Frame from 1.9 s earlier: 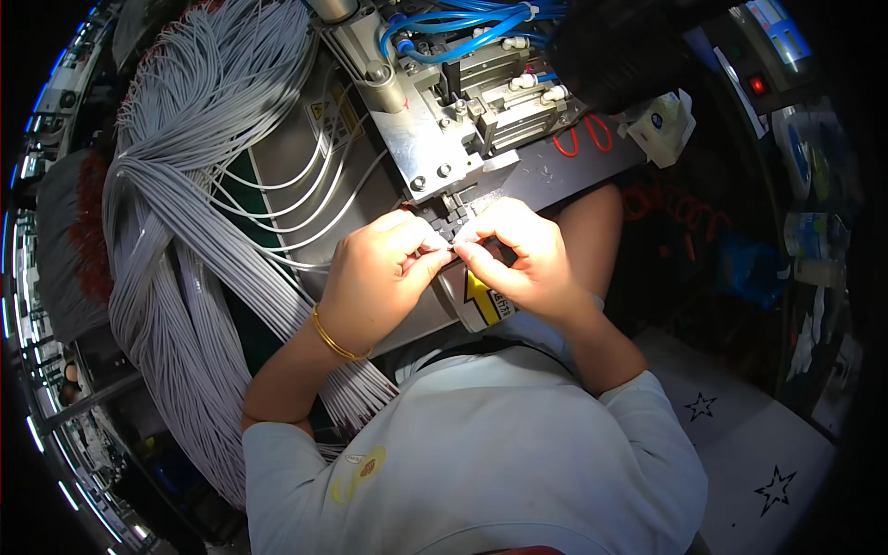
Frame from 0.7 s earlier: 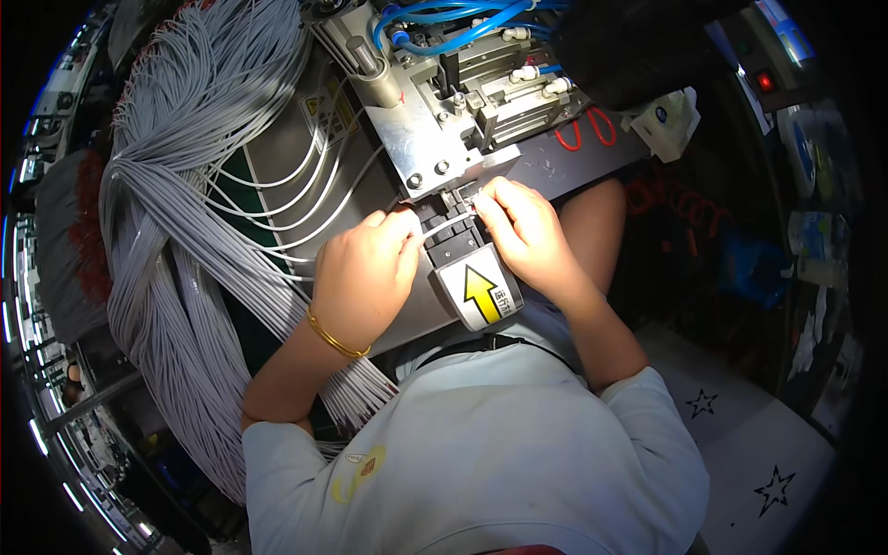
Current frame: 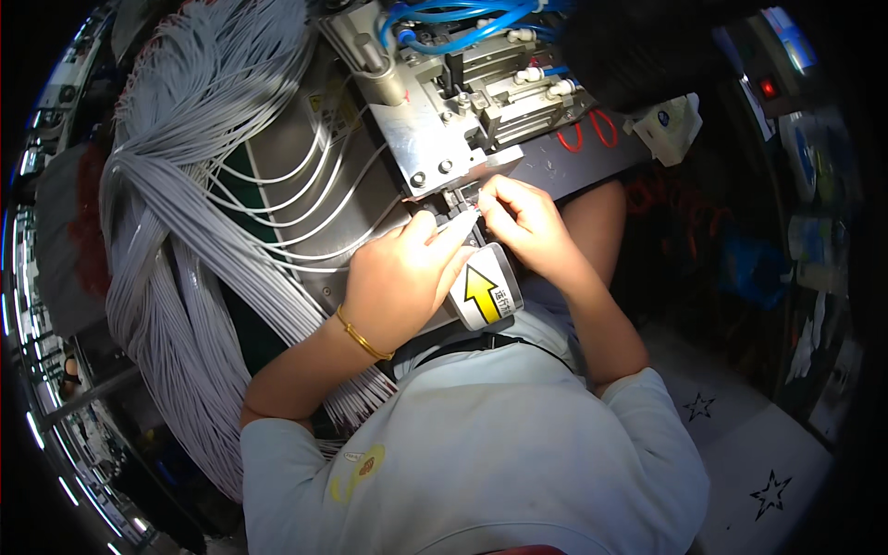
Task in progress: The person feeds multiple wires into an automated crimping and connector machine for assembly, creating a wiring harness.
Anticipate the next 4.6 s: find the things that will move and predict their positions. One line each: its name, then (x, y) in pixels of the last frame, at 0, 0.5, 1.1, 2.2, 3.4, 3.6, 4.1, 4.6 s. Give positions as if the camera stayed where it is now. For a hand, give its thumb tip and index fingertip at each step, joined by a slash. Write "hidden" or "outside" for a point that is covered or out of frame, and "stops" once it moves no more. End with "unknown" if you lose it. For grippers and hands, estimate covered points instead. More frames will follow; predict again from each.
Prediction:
large bundle of grey cables: (229, 253) (251, 274) (247, 250) (246, 250) (272, 269) (257, 269) (230, 247) (230, 247)
grey cable: (312, 269) (335, 237) stops
left hand: (461, 253)/(458, 234) (250, 271)/(258, 283) (263, 131)/(245, 81) (170, 74)/(162, 101) (429, 340)/(399, 280) (426, 342)/(406, 299) (437, 244)/(435, 231) (439, 239)/(444, 236)
right hand: (483, 206)/(487, 211) (426, 371)/(424, 360) (409, 344)/(401, 348) (414, 348)/(400, 352) (561, 288)/(536, 296) (547, 246)/(523, 248) (467, 225)/(464, 213) (458, 233)/(457, 226)

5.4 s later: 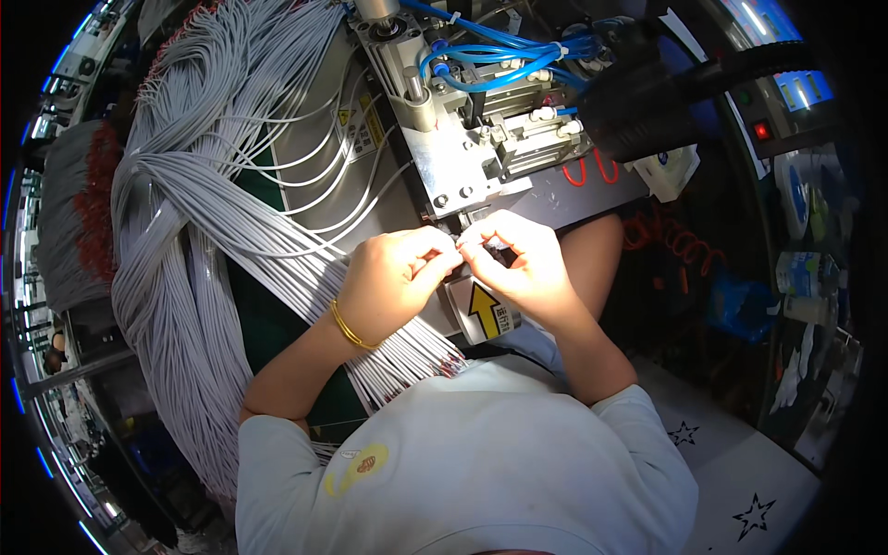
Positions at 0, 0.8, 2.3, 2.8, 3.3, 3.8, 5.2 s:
grey cable: (312, 251) (312, 254) (351, 231) stops
grey cable: hidden hidden (452, 255) (455, 256) (462, 255) (465, 258) (340, 270)
left hand: (453, 260)/(450, 251) (435, 257)/(430, 246) (459, 261)/(454, 248) (448, 261)/(440, 258) (461, 272)/(456, 270) (464, 267)/(462, 269) (468, 278)/(471, 252)
right hand: (465, 251)/(466, 246) (491, 226)/(495, 235) (478, 246)/(479, 236) (472, 261)/(474, 253) (474, 264)/(473, 251) (473, 265)/(475, 257) (490, 227)/(491, 223)

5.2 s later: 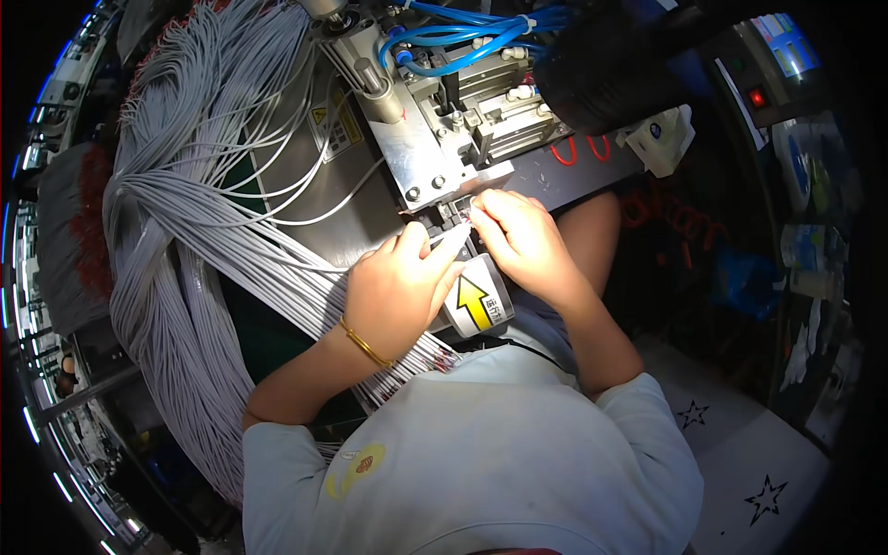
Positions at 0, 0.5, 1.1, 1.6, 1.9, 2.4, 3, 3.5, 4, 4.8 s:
grey cable: (326, 271) (311, 201) (311, 201) (311, 201) (311, 201) (311, 201) (311, 201) (311, 201) hidden hidden
grey cable: hidden hidden (441, 244) (312, 268) (313, 265) (306, 260) (325, 264) (324, 237) stops
grey cable: hidden hidden hidden hidden hidden hidden hidden hidden (445, 243) (325, 254)
left hand: (455, 269)/(457, 242) (437, 317)/(429, 305) (443, 253)/(439, 242) (451, 261)/(447, 262) (447, 257)/(448, 256) (420, 258)/(416, 248) (457, 267)/(455, 244) (446, 315)/(434, 304) (439, 254)/(439, 252) (435, 260)/(433, 258)
right hand: (476, 214)/(477, 210) (488, 210)/(490, 209) (463, 243)/(466, 232) (462, 256)/(464, 249) (469, 247)/(469, 237) (479, 219)/(482, 222) (477, 216)/(479, 218) (489, 206)/(493, 211) (459, 242)/(460, 234) (457, 249)/(460, 245)

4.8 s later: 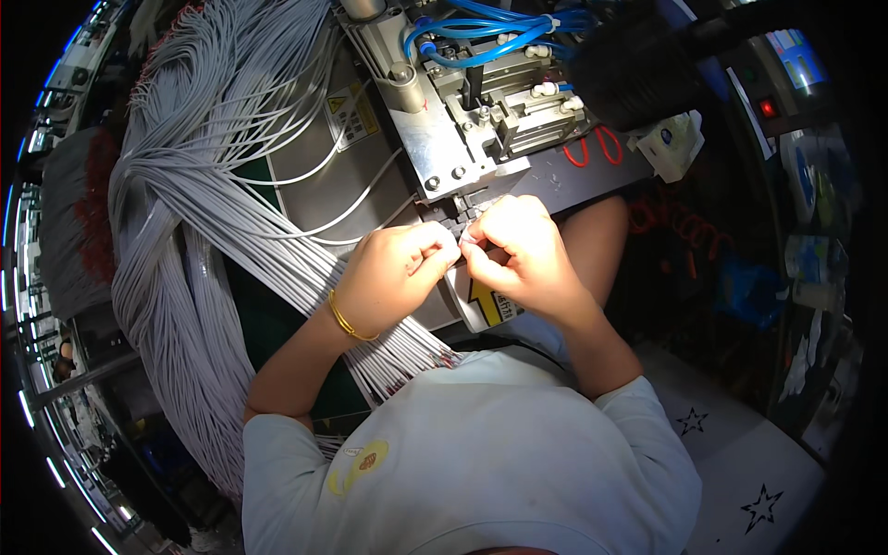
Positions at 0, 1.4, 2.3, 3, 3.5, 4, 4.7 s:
grey cable: (337, 243) (338, 241) (344, 223) stops
grey cable: hidden hidden (328, 241) (337, 236) (324, 237) (336, 262) (341, 216)
left hand: (448, 254)/(446, 252) (434, 270)/(418, 262) (453, 255)/(446, 243) (453, 251)/(452, 254) (434, 248)/(428, 244) (464, 264)/(462, 243) (452, 331)/(451, 317)
right hand: (472, 243)/(475, 239) (498, 207)/(503, 211) (475, 243)/(479, 234) (480, 237)/(483, 233) (498, 211)/(499, 216) (491, 207)/(495, 210) (506, 203)/(509, 208)

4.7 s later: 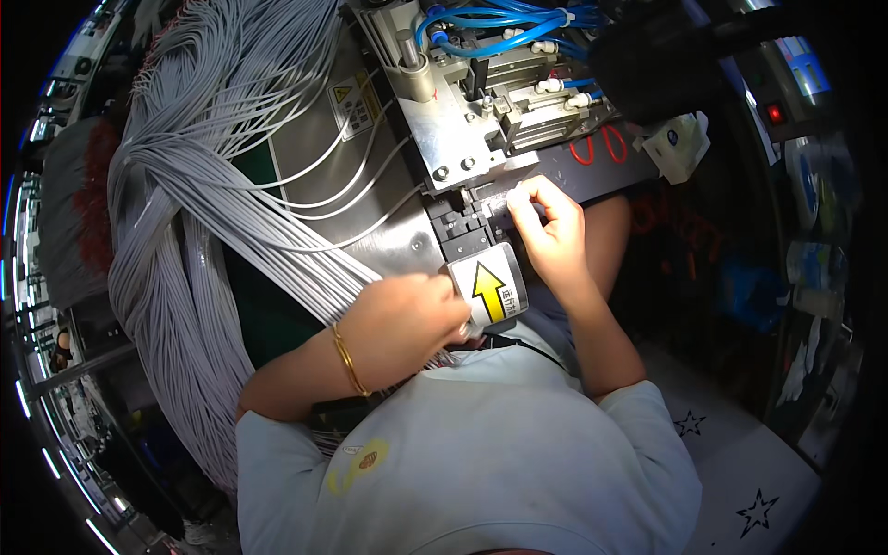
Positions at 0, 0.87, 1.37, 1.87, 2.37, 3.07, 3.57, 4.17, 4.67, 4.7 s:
grey cable: hidden (456, 232) (463, 230) (470, 227) (466, 229) (472, 219) (476, 219) (315, 201) stops
grey cable: hidden (423, 244) (425, 244) (433, 245) (428, 249) (450, 255) (457, 259) (452, 227) (459, 230) (459, 230)
left hand: (453, 327)/(452, 313) (448, 241)/(433, 240) (457, 250)/(449, 248) (463, 243)/(462, 235) (459, 247)/(459, 242) (464, 253)/(459, 228) (470, 263)/(469, 230) (457, 245)/(436, 241) (466, 245)/(448, 252) (465, 245)/(447, 252)
right hand: (511, 198)/(514, 204) (471, 236)/(472, 230) (484, 242)/(484, 229) (488, 226)/(485, 228) (482, 226)/(478, 225) (492, 204)/(497, 209) (493, 208)/(495, 212) (471, 235)/(472, 224) stops

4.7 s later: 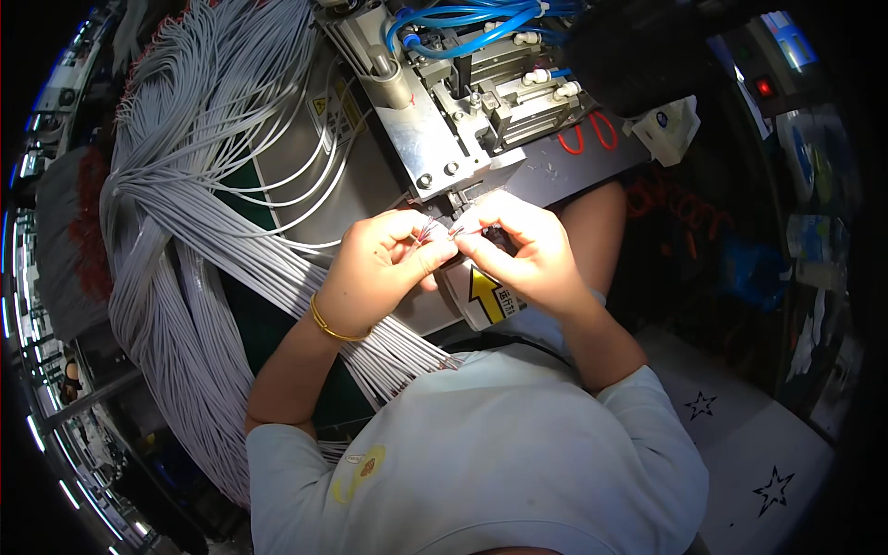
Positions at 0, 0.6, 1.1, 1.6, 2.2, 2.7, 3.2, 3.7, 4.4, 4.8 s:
grey cable: (450, 234) (455, 234) (454, 222) (452, 225) (333, 219) (333, 219) hidden hidden hidden hidden
grey cable: hidden hidden (415, 228) (459, 274) (436, 238) (451, 232) (454, 231) (450, 237) (451, 232) (455, 224)
left hand: (457, 249)/(440, 257) (448, 252)/(440, 248) (425, 239)/(419, 230) (455, 275)/(466, 233) (447, 249)/(436, 241) (445, 247)/(427, 248) (454, 243)/(450, 244) (451, 250)/(443, 253) (443, 249)/(443, 248) (426, 237)/(414, 234)
right hand: (462, 241)/(463, 232) (470, 238)/(472, 231) (490, 202)/(493, 206) (485, 197)/(491, 198) (475, 226)/(478, 215) (466, 236)/(467, 226) (467, 241)/(465, 230) (462, 245)/(462, 233) (476, 231)/(475, 222) (489, 207)/(490, 212)

